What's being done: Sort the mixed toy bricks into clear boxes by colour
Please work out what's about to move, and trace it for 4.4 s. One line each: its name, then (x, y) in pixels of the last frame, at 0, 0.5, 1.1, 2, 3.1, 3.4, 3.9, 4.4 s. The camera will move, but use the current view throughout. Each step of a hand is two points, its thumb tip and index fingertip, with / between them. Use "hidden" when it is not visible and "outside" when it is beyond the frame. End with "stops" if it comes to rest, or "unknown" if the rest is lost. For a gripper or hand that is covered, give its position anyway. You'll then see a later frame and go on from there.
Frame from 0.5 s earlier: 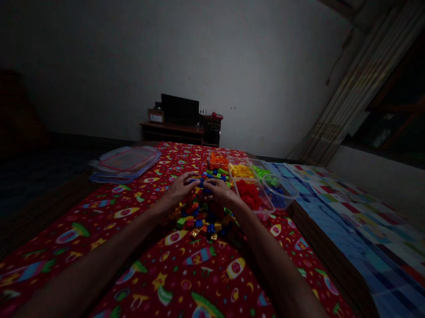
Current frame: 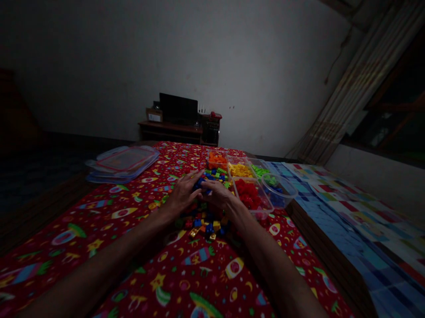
bunch of blue bricks: (201, 183) (237, 165) hidden hidden hidden hidden hidden hidden
left hand: (200, 189)/(205, 172) (201, 185)/(202, 166) (222, 236)/(232, 224) (190, 184)/(189, 182) (190, 192)/(189, 185) (189, 191)/(189, 191) (192, 188)/(193, 185) (193, 196)/(195, 195)
right hand: (197, 183)/(203, 184) (237, 166)/(237, 165) (261, 169)/(256, 164) (224, 188)/(218, 184) (200, 197)/(194, 191) (208, 197)/(201, 195) (203, 199)/(196, 195) (203, 190)/(204, 188)

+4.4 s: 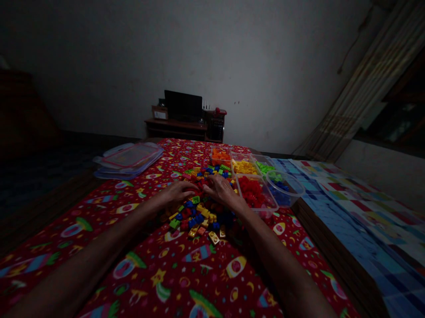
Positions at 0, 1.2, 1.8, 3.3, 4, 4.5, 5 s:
bunch of red bricks: (202, 186) (200, 184) (248, 166) hidden hidden hidden hidden
bunch of red bricks: hidden hidden hidden (201, 185) (240, 170) hidden hidden
left hand: (196, 192)/(198, 191) (200, 186)/(196, 183) (189, 184)/(189, 182) (197, 184)/(199, 179) (196, 180)/(196, 179) (178, 180)/(180, 174) unknown
right hand: (205, 187)/(206, 185) (199, 193)/(194, 182) (245, 171)/(244, 170) (201, 191)/(192, 180) (237, 174)/(235, 175) (234, 173)/(233, 174) (238, 166)/(235, 170)

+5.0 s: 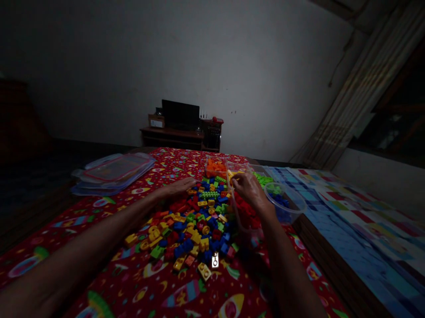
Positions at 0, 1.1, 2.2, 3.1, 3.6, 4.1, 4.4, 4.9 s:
long green brick: (210, 194) (210, 194) (210, 194) (195, 194) (191, 187) (193, 197) (193, 195) (239, 180)
small green brick: hidden hidden hidden hidden (213, 188) (259, 171) hidden hidden
right hand: (234, 180)/(231, 184) (235, 178)/(232, 182) (230, 182)/(227, 185) (220, 200)/(212, 194) (214, 194)/(216, 187) (258, 176)/(258, 177) (265, 169)/(268, 170) (212, 200)/(209, 200)

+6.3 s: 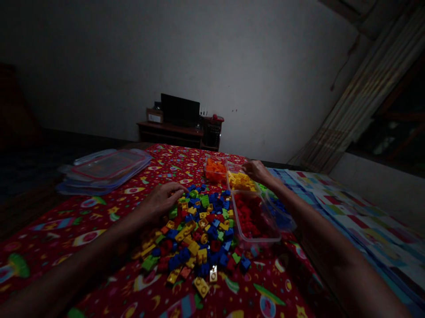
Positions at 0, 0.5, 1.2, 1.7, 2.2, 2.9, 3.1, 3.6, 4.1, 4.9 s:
bunch of blue bricks: hidden hidden hidden hidden hidden (191, 185) (192, 183) (201, 186) (275, 185) hidden
left hand: (188, 190)/(188, 194) (180, 215)/(190, 203) (186, 200)/(188, 199) (178, 194)/(182, 195) (176, 195)/(182, 198) (175, 196)/(178, 197) (175, 196)/(179, 196) (178, 197)/(185, 198) (178, 197)/(182, 201) (190, 182)/(188, 178)
right hand: (243, 170)/(246, 176) (214, 196)/(211, 198) (252, 173)/(249, 169) unknown

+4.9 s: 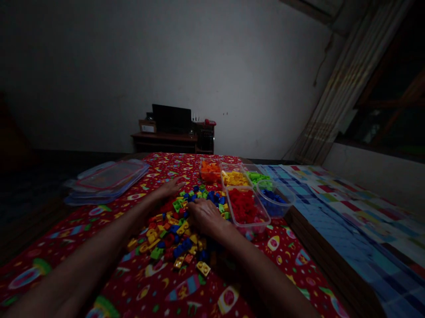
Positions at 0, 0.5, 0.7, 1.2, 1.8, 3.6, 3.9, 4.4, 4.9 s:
bunch of blue bricks: hidden (193, 199) (193, 200) (192, 200) (192, 200) (257, 172) hidden hidden hidden
bunch of blue bricks: hidden hidden hidden hidden (181, 191) hidden (190, 199) (188, 208) (201, 205)
left hand: (187, 184)/(185, 181) (198, 189)/(198, 188) (193, 185)/(195, 183) (196, 197)/(199, 199) (190, 197)/(188, 195) unknown
right hand: (192, 215)/(189, 212) (192, 216)/(190, 211) (193, 215)/(191, 212) (198, 212)/(196, 214) (200, 209)/(197, 208) (257, 175)/(254, 173) (264, 179)/(262, 176) (204, 215)/(198, 212) (210, 209)/(200, 206)

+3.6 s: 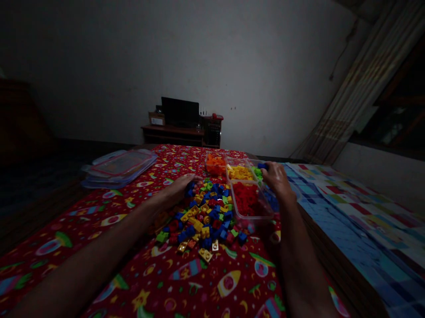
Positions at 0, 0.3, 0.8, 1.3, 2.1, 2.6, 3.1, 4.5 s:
bunch of blue bricks: hidden (194, 189) (192, 197) (205, 195) (214, 181) (274, 183) hidden hidden
right hand: (263, 170)/(260, 168) (269, 174)/(267, 171) (208, 205)/(201, 203) (213, 200)/(204, 196) (214, 185)/(211, 182) (273, 178)/(273, 177) (209, 193)/(207, 191) (223, 180)/(217, 175)

